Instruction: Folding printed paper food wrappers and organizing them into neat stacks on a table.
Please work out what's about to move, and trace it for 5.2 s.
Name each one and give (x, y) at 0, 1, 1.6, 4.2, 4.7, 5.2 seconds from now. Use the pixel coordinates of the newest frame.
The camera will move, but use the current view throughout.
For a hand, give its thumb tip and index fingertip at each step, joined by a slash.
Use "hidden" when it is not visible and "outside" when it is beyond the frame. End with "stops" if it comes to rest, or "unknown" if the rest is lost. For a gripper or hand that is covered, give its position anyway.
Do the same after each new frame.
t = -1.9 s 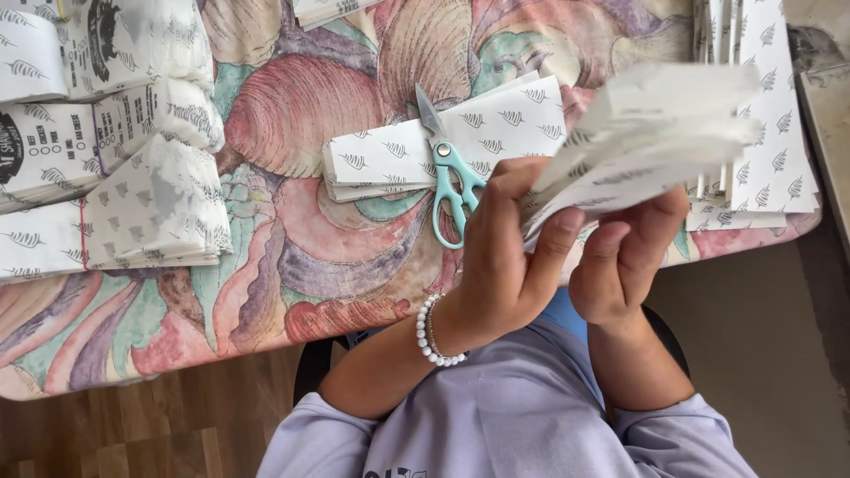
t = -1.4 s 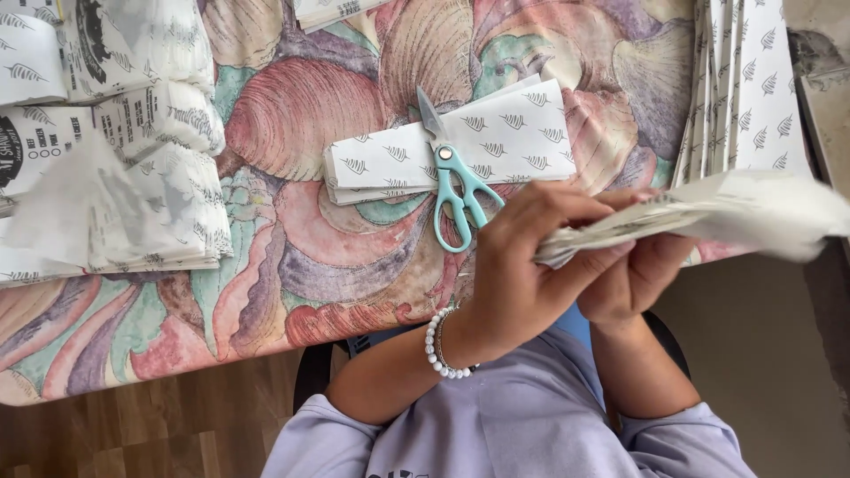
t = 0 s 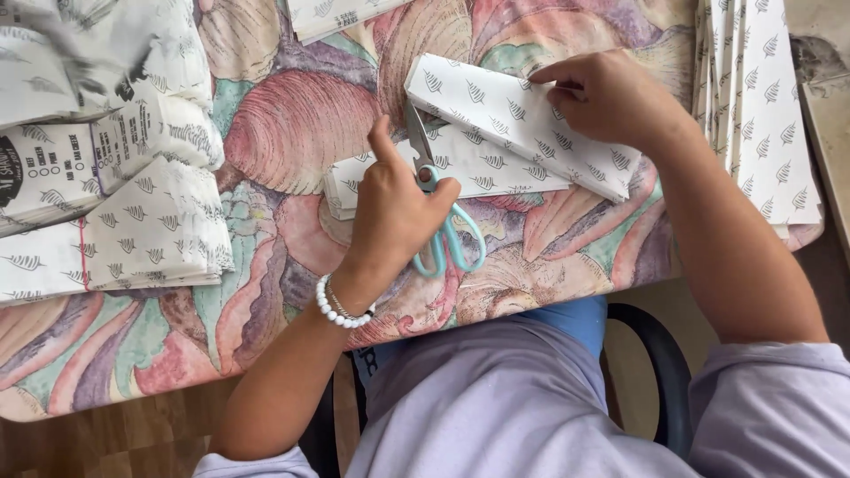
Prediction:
light blue scissors: (432, 186) (452, 163) stops
bundle of folded leaf-print wrappers: (521, 126) (764, 112) hidden hidden hidden hidden
few loose leaf-print wrappers: hidden hidden (796, 67) (535, 282) (532, 300) (504, 281)
left hand: (443, 179)/(388, 120) (473, 153)/(451, 95) (460, 172)/(455, 154) (395, 309)/(417, 290) (425, 333)/(411, 330) (425, 317)/(408, 272)
right hand: (558, 92)/(531, 83) (725, 117)/(792, 118) (806, 102)/(808, 99) (676, 255)/(613, 237) unknown

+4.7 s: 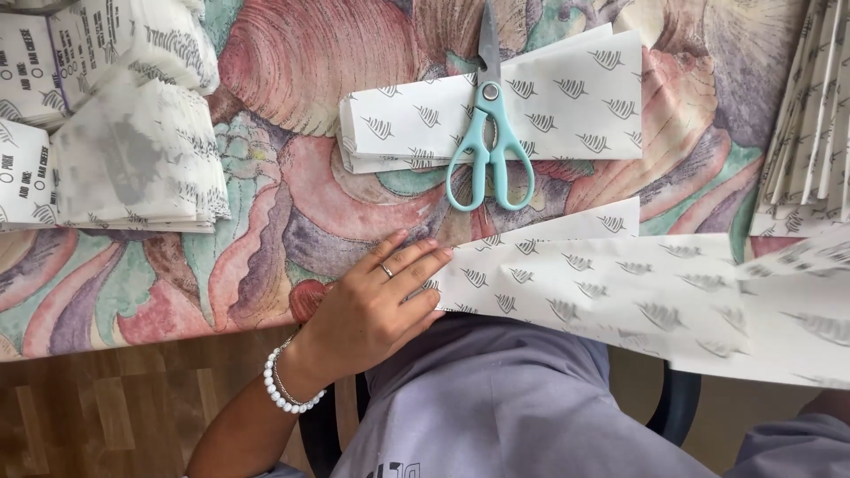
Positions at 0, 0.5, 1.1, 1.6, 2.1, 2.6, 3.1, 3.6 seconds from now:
light blue scissors: (490, 109) (490, 109) (490, 109) (490, 109) (490, 109) (495, 109) (450, 103) (532, 107)
few loose leaf-print wrappers: (571, 281) (540, 256) (554, 260) (558, 256) (553, 271) (625, 243) (574, 188) (547, 139)
left hand: (446, 305)/(430, 300) (444, 286)/(432, 237) (529, 354)/(509, 265) (455, 261)/(475, 236) (451, 280)/(482, 255) (539, 115)/(467, 93) (477, 77)/(471, 78) (542, 133)/(535, 56)

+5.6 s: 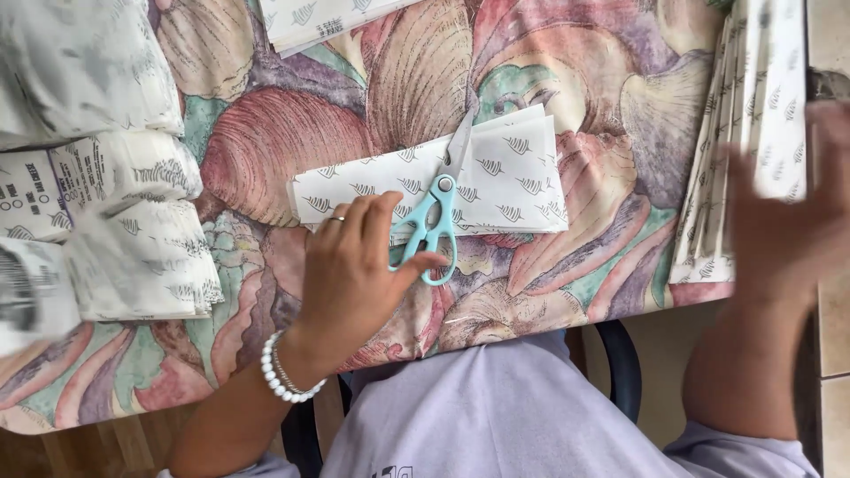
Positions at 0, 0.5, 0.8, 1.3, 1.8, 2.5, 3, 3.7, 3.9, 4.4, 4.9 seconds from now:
light blue scissors: (441, 197) (411, 202) (417, 315) (429, 320) stops
left hand: (448, 265)/(396, 200) (416, 249)/(361, 172) (389, 352)/(398, 292) (411, 228)/(404, 202) (416, 229)/(403, 219) (411, 230)/(405, 207) (411, 231)/(377, 177) (396, 237)/(402, 242) (395, 242)/(402, 245) stops
right hand: (738, 142)/(807, 117) (475, 236)/(483, 201) (479, 235)/(479, 211) (486, 211)/(502, 210) (468, 232)/(480, 215) (470, 228)/(476, 212) (478, 186)/(490, 188) (470, 218)/(466, 198) (459, 255)/(457, 196) (462, 238)/(464, 207) (460, 237)/(474, 220)

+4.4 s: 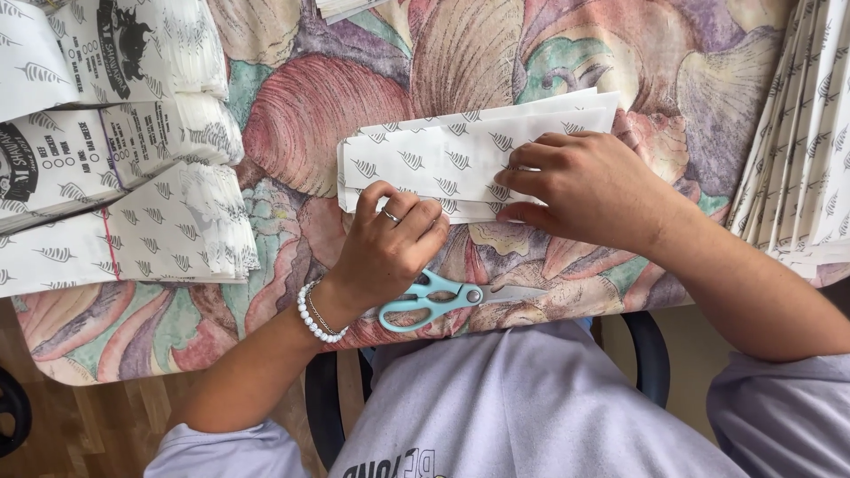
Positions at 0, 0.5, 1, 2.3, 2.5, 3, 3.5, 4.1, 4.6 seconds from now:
stack of leaf-print wrappers: (478, 159) (476, 159) (477, 160) (479, 156) (476, 164) (505, 188) (535, 16) (609, 53) (626, 82)
left hand: (427, 220)/(436, 222) (431, 218)/(438, 221) (443, 225)/(442, 221) (462, 237)/(417, 176) (449, 223)/(423, 180) (449, 231)/(432, 188) (551, 145)/outside (550, 154)/(477, 49) (454, 139)/(500, 88)
right hand: (500, 214)/(502, 182) (496, 213)/(513, 196) (499, 215)/(505, 188) (494, 214)/(507, 176) (500, 215)/(500, 168) (478, 179)/(450, 137) (564, 57)/(582, 42) (533, 115)/(523, 100) (531, 94)/(606, 43)

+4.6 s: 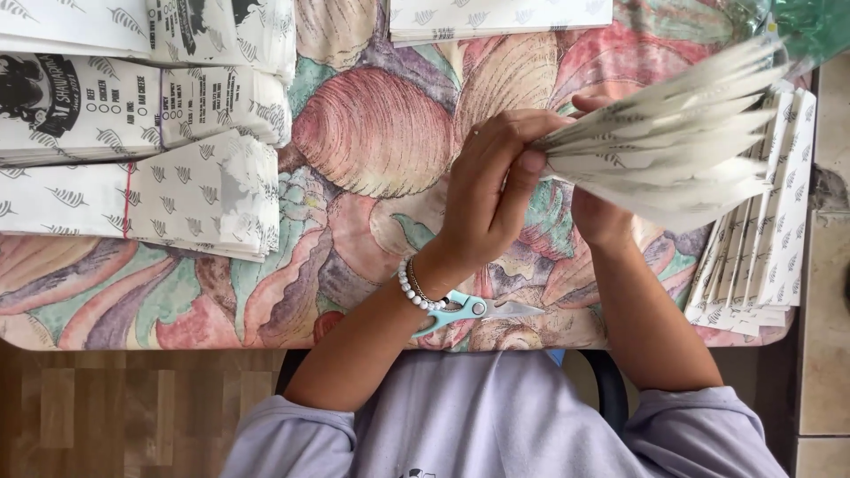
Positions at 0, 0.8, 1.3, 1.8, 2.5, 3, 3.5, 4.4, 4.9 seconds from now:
stack of leaf-print wrappers: (657, 143) (635, 77) (635, 98) (640, 104) (645, 111) (641, 104) (642, 118) (620, 94) (645, 135)
left hand: (536, 156)/(568, 127) (529, 148)/(535, 146) (542, 161)/(546, 139) (544, 161)/(549, 145) (552, 163)/(541, 156) (552, 158)/(536, 158) (553, 161)/(548, 152) (568, 154)/(559, 144) (593, 197)/(566, 154)
right hand: (565, 144)/(633, 116) (641, 100)/(708, 74) (617, 115)/(687, 75) (626, 155)/(712, 87) (650, 119)/(715, 94) (709, 124)/(698, 132) (742, 158)/(720, 162) (612, 166)/(652, 61) (593, 183)/(601, 160)

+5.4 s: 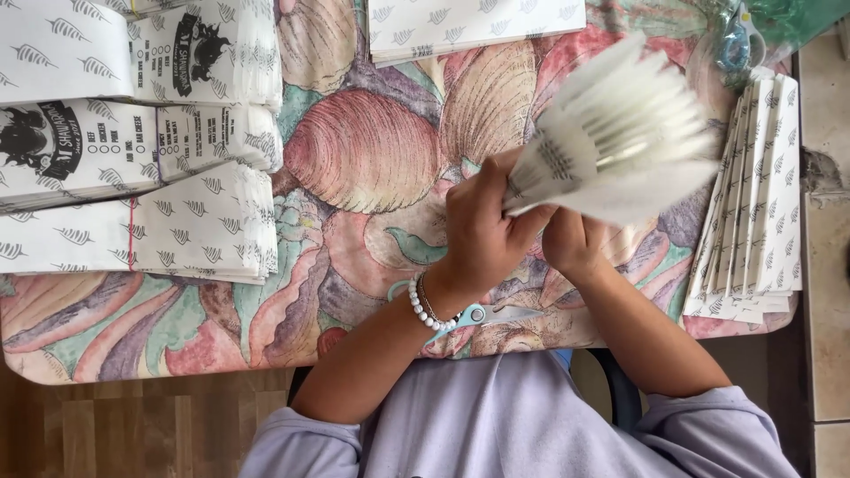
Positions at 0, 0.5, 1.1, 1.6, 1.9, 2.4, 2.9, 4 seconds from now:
stack of leaf-print wrappers: (611, 139) (518, 145) (516, 194) (524, 189) stops
left hand: (556, 192)/(533, 163) (513, 229)/(393, 123) (480, 212)/(471, 218) (482, 210)/(481, 210) (482, 210)/(481, 208) (481, 222)/(474, 220) (477, 224)/(477, 216) (483, 216)/(474, 216)
right hand: (547, 175)/(532, 160) (574, 169)/(552, 139) (523, 220)/(512, 148) (514, 222)/(517, 218) (511, 215)/(516, 217) (523, 227)/(526, 224) (538, 237)/(533, 233) (554, 238)/(558, 232)

